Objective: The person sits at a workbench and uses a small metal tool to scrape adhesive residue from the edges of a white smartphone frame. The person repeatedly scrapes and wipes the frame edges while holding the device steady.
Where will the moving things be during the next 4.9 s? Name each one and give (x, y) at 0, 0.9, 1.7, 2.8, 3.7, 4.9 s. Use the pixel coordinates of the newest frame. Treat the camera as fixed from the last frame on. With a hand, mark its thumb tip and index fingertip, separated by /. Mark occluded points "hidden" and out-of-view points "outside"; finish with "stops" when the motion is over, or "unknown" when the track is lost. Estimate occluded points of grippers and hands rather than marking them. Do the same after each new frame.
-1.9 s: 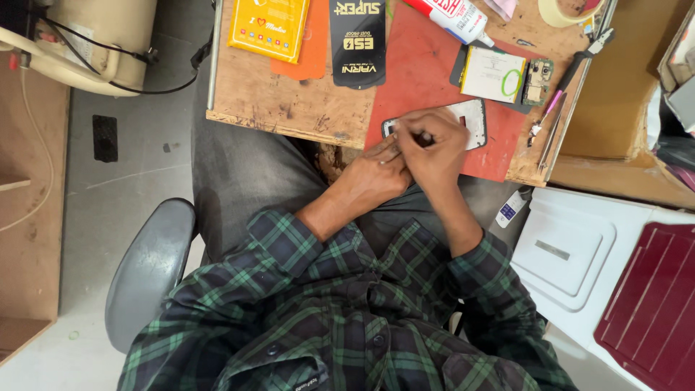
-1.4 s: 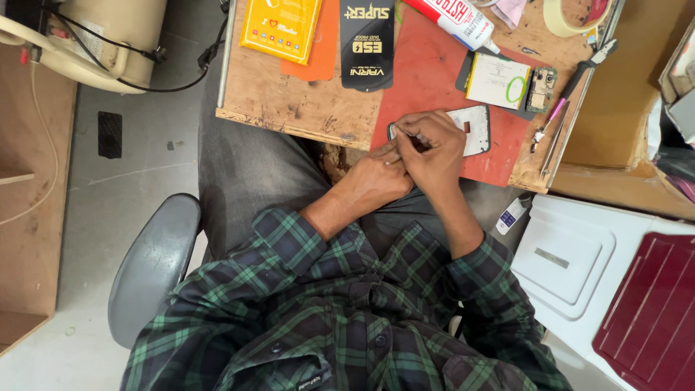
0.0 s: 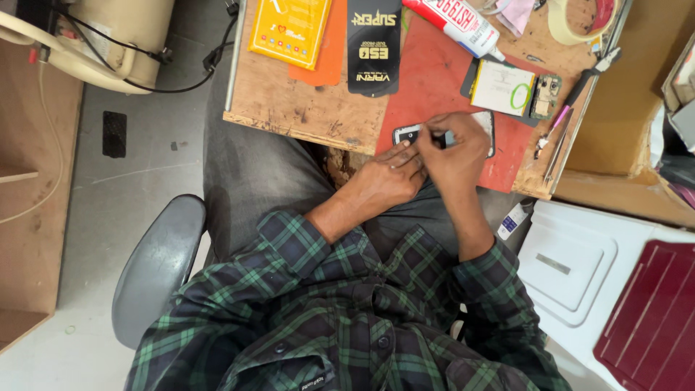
white smartphone frame: (443, 140) (550, 294) (441, 145) (442, 144) (442, 144) (452, 159)
left hand: (410, 182)/(420, 167) (464, 314)/(472, 266) (401, 182)/(394, 127) (405, 177)/(395, 126) (400, 178)/(391, 138) (447, 175)/(439, 142)
right hand: (421, 125)/(429, 126) (664, 170)/(673, 182) (425, 130)/(430, 127) (437, 127)/(437, 124) (481, 113)/(486, 120) (618, 147)/(635, 153)

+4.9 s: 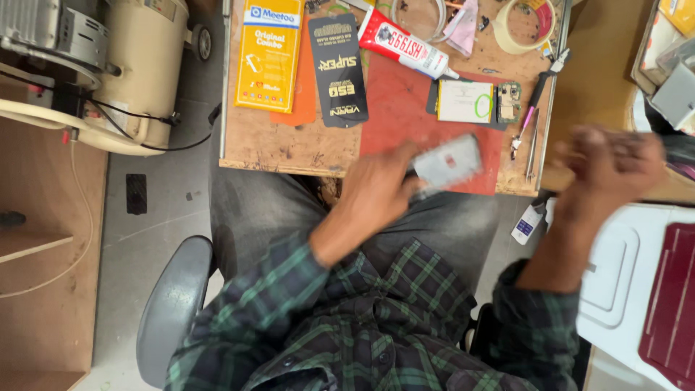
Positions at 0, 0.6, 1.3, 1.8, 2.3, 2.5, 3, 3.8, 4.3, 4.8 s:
white smartphone frame: (432, 171) (404, 160) (402, 169) (404, 170) stops
small metal scraping tool: hidden hidden (412, 143) (374, 143) (374, 148) (371, 142) stops
left hand: (431, 185)/(417, 156) (411, 170)/(394, 143) (414, 197)/(388, 185) (404, 217)/(414, 182) (405, 217)/(415, 184) stops
right hand: (592, 136)/(609, 139) (510, 140)/(508, 141) (414, 145)/(417, 141) (377, 141)/(381, 137) (380, 146)/(382, 146) (374, 143)/(384, 143) stops

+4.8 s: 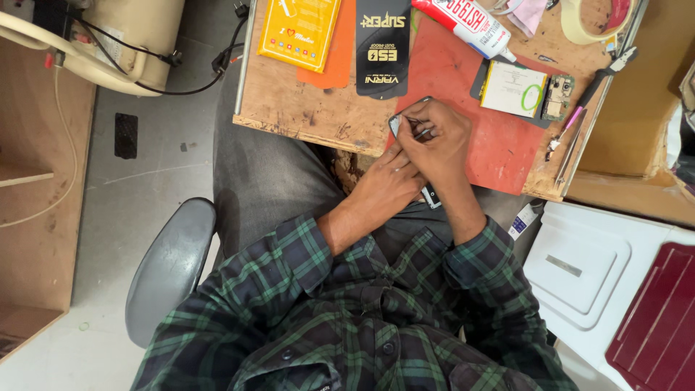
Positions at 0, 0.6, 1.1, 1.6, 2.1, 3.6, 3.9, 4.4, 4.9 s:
small metal scraping tool: (400, 115) hidden hidden hidden hidden hidden hidden (443, 95) (452, 93)
left hand: (418, 198)/(426, 172) (420, 199)/(441, 161) (421, 197)/(445, 159) (417, 202)/(446, 157) (418, 204)/(451, 154) stops
right hand: (402, 119)/(411, 120) (404, 131)/(401, 124) (404, 128)/(401, 117) (444, 120)/(446, 112) (418, 112)/(418, 103) (449, 115)/(451, 107) (481, 82)/(477, 73) (450, 88)/(451, 87) (459, 94)/(464, 90)

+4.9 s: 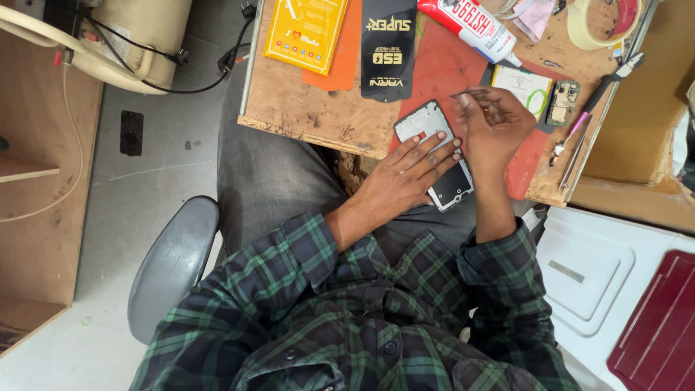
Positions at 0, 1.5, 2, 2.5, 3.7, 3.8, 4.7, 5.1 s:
small metal scraping tool: (456, 97) (399, 125) (426, 104) (433, 104) (428, 101) (432, 101) (436, 104) (430, 100)
left hand: (425, 207)/(457, 154) (424, 203)/(426, 180) (425, 198)/(433, 170) (426, 203)/(444, 161) (427, 202)/(443, 163) (427, 199)/(445, 160) (426, 206)/(444, 162) (424, 204)/(438, 164)
right hand: (463, 98)/(469, 94) (403, 127)/(411, 128) (421, 109)/(428, 113) (435, 106)/(441, 108) (426, 107)/(432, 110) (437, 98)/(443, 100) (437, 104)/(443, 111) (431, 104)/(437, 105)

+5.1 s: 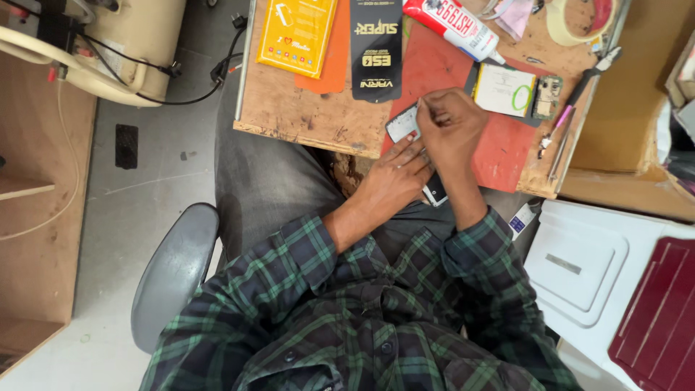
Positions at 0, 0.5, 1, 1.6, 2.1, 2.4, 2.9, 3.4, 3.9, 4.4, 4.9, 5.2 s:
white smartphone frame: (427, 153) (429, 154) (428, 154) (429, 153) (428, 153) (429, 153) (428, 152) (429, 153) (429, 155) (428, 154) (439, 154) (446, 136)
small metal scraping tool: (420, 100) (424, 104) (419, 103) (426, 101) (417, 104) (425, 101) (425, 102) (415, 107) (396, 123) (393, 125) (405, 119) (412, 109)
left hand: (420, 202)/(431, 162) (423, 200)/(435, 163) (422, 200)/(433, 163) (422, 193)/(436, 159) (421, 198)/(434, 162) (421, 199)/(434, 160) (422, 199)/(431, 164) (421, 200)/(433, 164) (420, 196)/(421, 175) (422, 196)/(426, 172) (434, 183)/(440, 158) (435, 176)/(436, 154)
right hand: (422, 103)/(427, 105) (427, 105)/(433, 109) (424, 101)/(430, 103) (427, 101)/(433, 103) (421, 104)/(427, 105) (424, 102)/(431, 102) (426, 101)/(433, 102) (418, 108)/(424, 107) (398, 126)/(406, 124) (400, 128)/(404, 125) (411, 120)/(416, 121) (423, 102)/(427, 99)

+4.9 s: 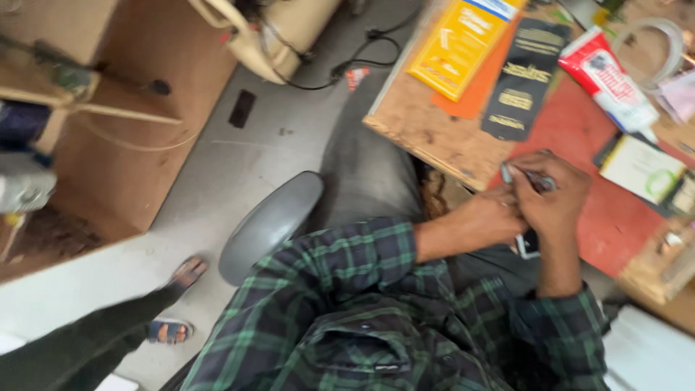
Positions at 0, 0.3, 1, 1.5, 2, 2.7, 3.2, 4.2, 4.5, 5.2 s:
white smartphone frame: (530, 211) (544, 196) (531, 210) (534, 209) (531, 211) (536, 203) (522, 203) (521, 204) (520, 203) (526, 202)
small metal scraping tool: (508, 165) (519, 158) (537, 146) (551, 137) (546, 140) (555, 140) (562, 139) (546, 151) stops
left hand: (513, 237)/(530, 215) (516, 231)/(526, 209) (312, 242)/(322, 231) (14, 350)/(65, 345) outside (511, 209)/(547, 182) (500, 244)/(548, 209) (504, 243)/(535, 209) (501, 244)/(528, 213) (511, 236)/(533, 211)
right hand: (514, 168)/(519, 170) (531, 155)/(536, 154) (549, 146)/(552, 141) (561, 145)/(565, 144) (551, 144)/(556, 146) (545, 150)/(537, 146) (567, 149)/(564, 137) (549, 152)/(555, 156) (544, 154)/(547, 154) (550, 156)/(557, 156)

